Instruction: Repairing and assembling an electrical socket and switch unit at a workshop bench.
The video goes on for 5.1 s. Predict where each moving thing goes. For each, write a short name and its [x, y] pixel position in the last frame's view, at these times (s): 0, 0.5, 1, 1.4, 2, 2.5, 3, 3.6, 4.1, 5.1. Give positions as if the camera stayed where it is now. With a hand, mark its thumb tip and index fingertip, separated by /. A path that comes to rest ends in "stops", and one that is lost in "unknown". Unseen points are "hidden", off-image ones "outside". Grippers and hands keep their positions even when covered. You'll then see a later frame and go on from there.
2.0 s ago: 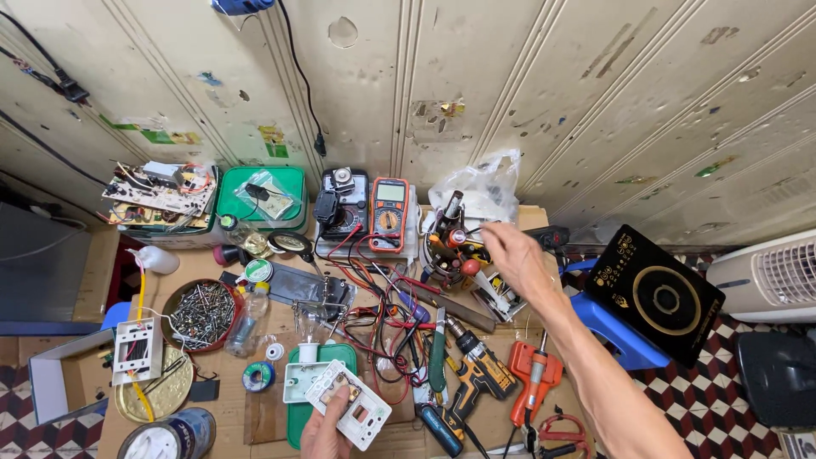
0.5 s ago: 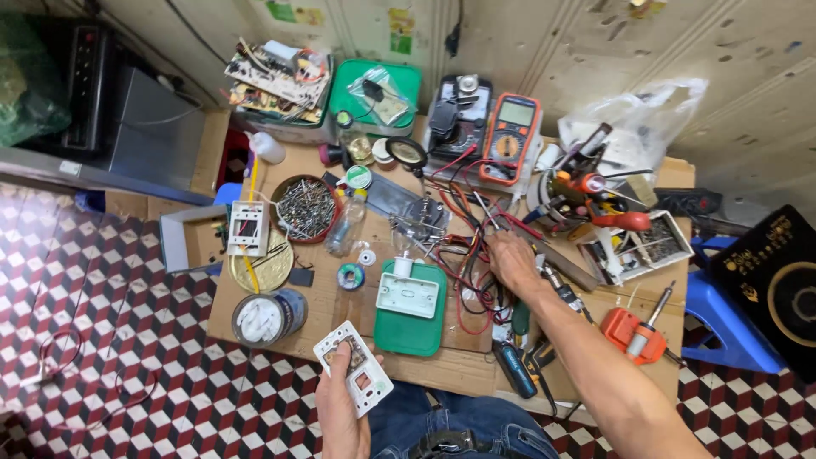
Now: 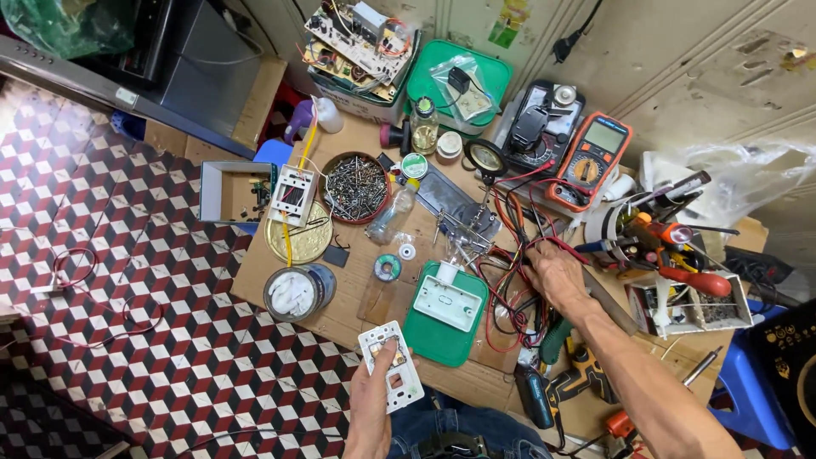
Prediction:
white socket faceplate: [391, 366] [397, 365] [398, 358] [410, 344] [433, 356] [430, 360] [427, 355] [426, 354] [425, 345] [430, 336]
screwdriver with dark blue and orange handle: hidden hidden [526, 259] [561, 299] [536, 383] [527, 404] [529, 413] [524, 410] [520, 419] [520, 405]
left hand: [388, 343]/[401, 345] [396, 341]/[405, 342] [396, 335]/[407, 337] [409, 322]/[420, 323] [439, 344]/[445, 329] [440, 349]/[444, 330] [422, 346]/[437, 326] [420, 353]/[433, 329] [439, 369]/[433, 327] [446, 357]/[443, 321]
right hand: [527, 269]/[530, 255] [521, 266]/[522, 256] [517, 268]/[523, 253] [571, 313]/[584, 304] [548, 412]/[552, 377] [533, 432]/[532, 390] [537, 442]/[534, 400] [531, 438]/[528, 396] [529, 446]/[528, 405] [522, 425]/[526, 390]

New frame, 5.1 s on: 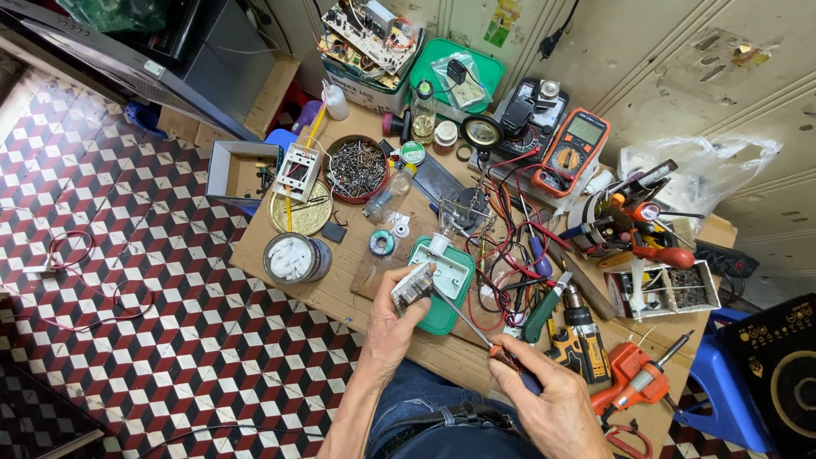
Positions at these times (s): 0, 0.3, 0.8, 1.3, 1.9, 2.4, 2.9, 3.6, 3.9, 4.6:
white socket faceplate: [413, 286] [407, 286] [414, 284] [419, 289] [420, 289] [418, 291] [421, 281] [429, 290] stops
left hand: [427, 305]/[425, 272] [412, 285]/[411, 265] [426, 298]/[427, 278] [434, 303]/[433, 279] [433, 304]/[429, 274] [432, 305]/[430, 271] [432, 295]/[423, 267] [414, 280]/[425, 259] stops

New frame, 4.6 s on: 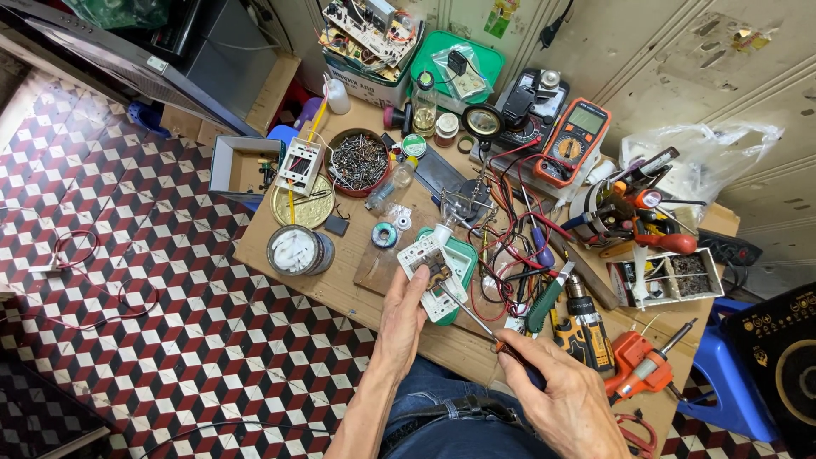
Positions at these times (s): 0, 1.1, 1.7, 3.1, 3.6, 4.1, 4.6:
screwdriver with dark blue and orange handle: [498, 344] [490, 338] [494, 339] [498, 328] stops
left hand: [422, 268]/[431, 249] [435, 288]/[430, 265] [434, 288]/[430, 258] [441, 286]/[437, 258] [441, 291]/[432, 260] stops
right hand: [509, 361]/[505, 330] [493, 353]/[490, 319] [489, 342]/[489, 325] [501, 340]/[490, 311] [505, 345]/[497, 313] [507, 350]/[494, 319] [495, 344]/[490, 320]

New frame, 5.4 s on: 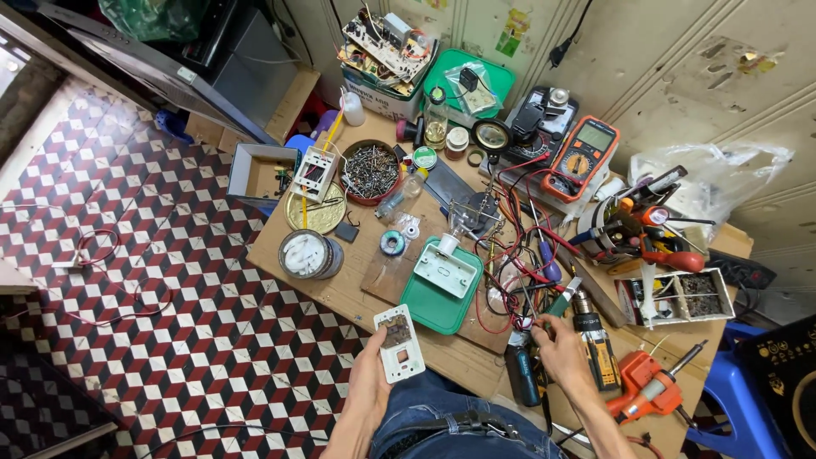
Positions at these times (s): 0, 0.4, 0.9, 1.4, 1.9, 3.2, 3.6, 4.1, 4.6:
white socket faceplate: [399, 343] [441, 328] [454, 309] [443, 300] [442, 282] [445, 275] [444, 275] [444, 273] [434, 275]
screwdriver with dark blue and orange handle: [535, 319] [519, 311] stops
left hand: [382, 332]/[401, 333] [417, 318]/[431, 315] [414, 284]/[429, 286] [412, 285]/[422, 287] [411, 266]/[418, 269] [412, 262]/[419, 259] [411, 263]/[418, 258] [409, 259]/[426, 253] [408, 250]/[422, 261]
right hand: [536, 326]/[542, 316] [486, 334]/[479, 325] [469, 319]/[463, 310] [456, 311]/[467, 297] [471, 301]/[473, 289] [474, 296]/[477, 283] [475, 299]/[476, 287] [471, 299]/[477, 286] [450, 295]/[459, 283]

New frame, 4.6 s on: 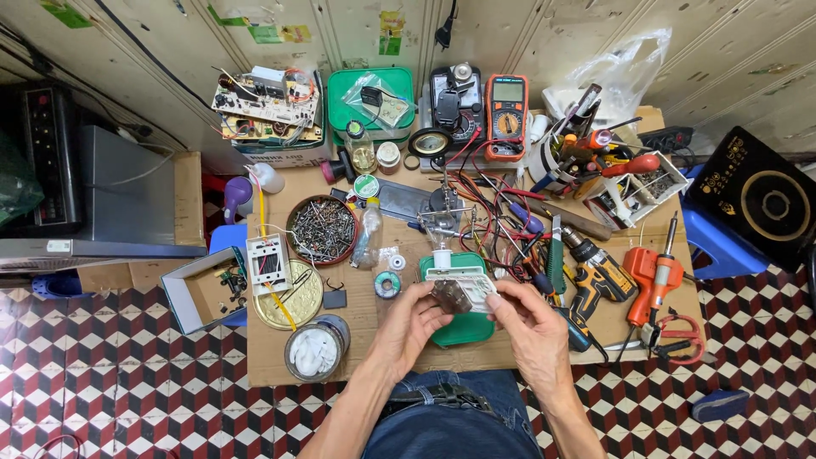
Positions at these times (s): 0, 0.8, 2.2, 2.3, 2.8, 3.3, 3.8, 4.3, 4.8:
left hand: [427, 284]/[440, 285] [433, 284]/[435, 301] [435, 293]/[432, 307] [434, 294]/[433, 306] [429, 292]/[436, 302] [432, 295]/[439, 297] [430, 295]/[438, 296] [435, 300]/[441, 293] [434, 303]/[443, 299]
right hand: [494, 302]/[491, 285] [506, 288]/[497, 280] [498, 297]/[489, 289] [496, 297]/[488, 290] [493, 300]/[484, 287] [495, 302]/[488, 287] [495, 306]/[488, 287] [497, 305]/[489, 286] [502, 302]/[494, 285]

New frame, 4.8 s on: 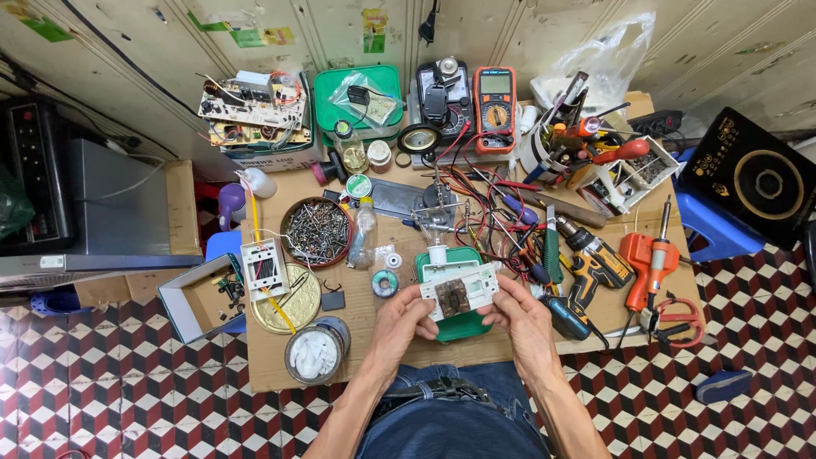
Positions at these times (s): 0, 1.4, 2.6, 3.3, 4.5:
white socket faceplate: [460, 292] [467, 286] [453, 275] [455, 286] [473, 285]
left hand: [430, 299]/[440, 295] [442, 294]/[451, 284] [440, 279]/[435, 249] [444, 288]/[440, 257] [444, 310]/[450, 289]
right hand: [498, 295]/[489, 279] [502, 300]/[503, 270] [465, 311]/[459, 296] [476, 299]/[473, 283] [514, 280]/[501, 267]

